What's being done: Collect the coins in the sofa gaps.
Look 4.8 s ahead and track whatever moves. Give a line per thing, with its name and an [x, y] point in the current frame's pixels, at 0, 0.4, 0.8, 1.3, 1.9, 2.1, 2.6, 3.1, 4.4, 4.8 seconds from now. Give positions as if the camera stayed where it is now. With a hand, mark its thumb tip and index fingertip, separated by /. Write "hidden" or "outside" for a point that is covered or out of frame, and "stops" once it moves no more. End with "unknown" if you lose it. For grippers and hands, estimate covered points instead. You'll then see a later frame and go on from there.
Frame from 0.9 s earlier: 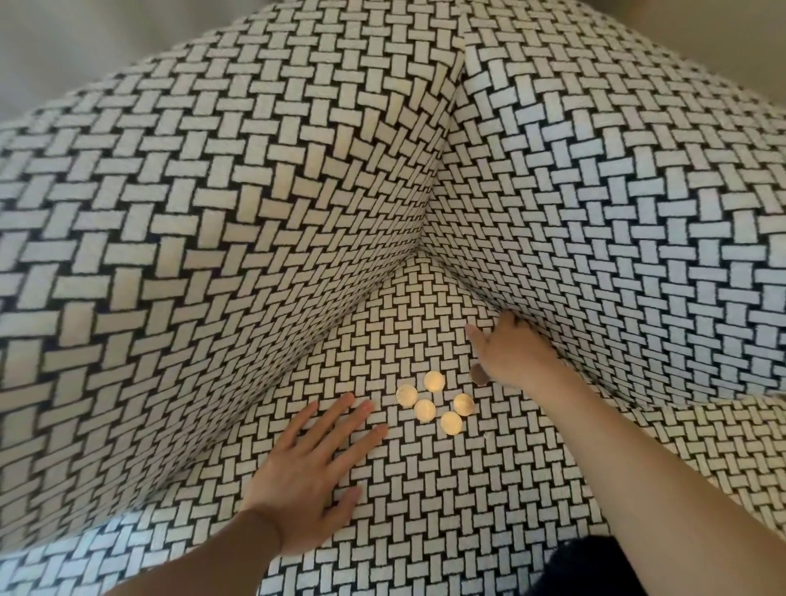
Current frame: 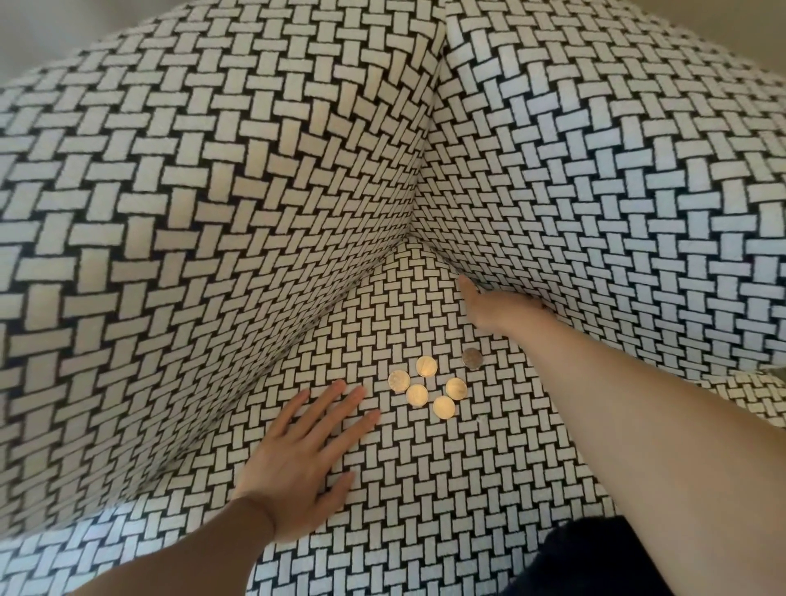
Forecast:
right hand: [458, 277]/[503, 284] [441, 281]/[485, 300] [458, 296]/[508, 295] [451, 294]/[495, 293] [489, 320]/[505, 299] [472, 343]/[456, 315] [467, 366]/[471, 336] [449, 400]/[445, 371] [410, 403]/[404, 378] [413, 395]/[413, 377]

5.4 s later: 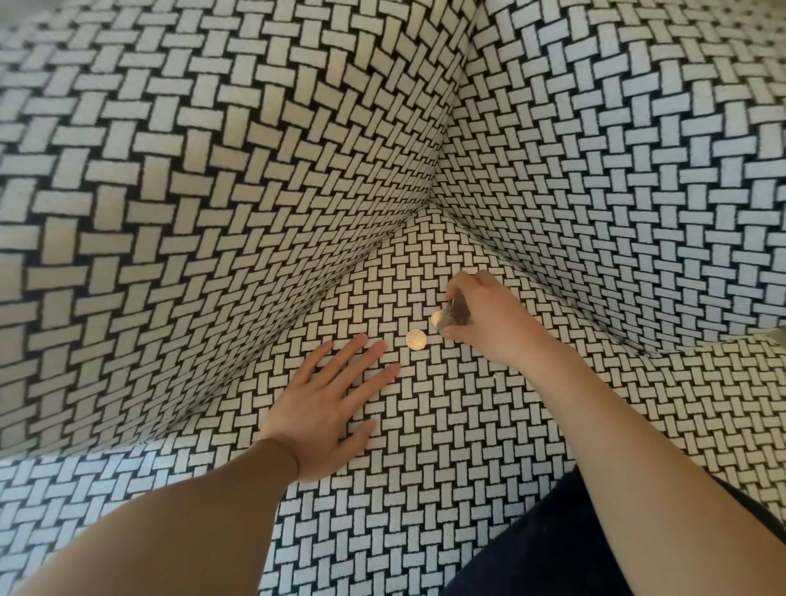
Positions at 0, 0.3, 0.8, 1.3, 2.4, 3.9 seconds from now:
gold coin: [438, 320] [438, 320] [438, 320] [421, 335] hidden hidden
left hand: [373, 415]/[392, 356] [372, 415]/[392, 356] [372, 415]/[391, 356] [374, 416]/[393, 357] [373, 420]/[392, 361] outside
right hand: [439, 330]/[444, 295] [438, 324]/[426, 312] [437, 308]/[431, 304] [410, 312]/[445, 314] [439, 345]/[448, 360] outside

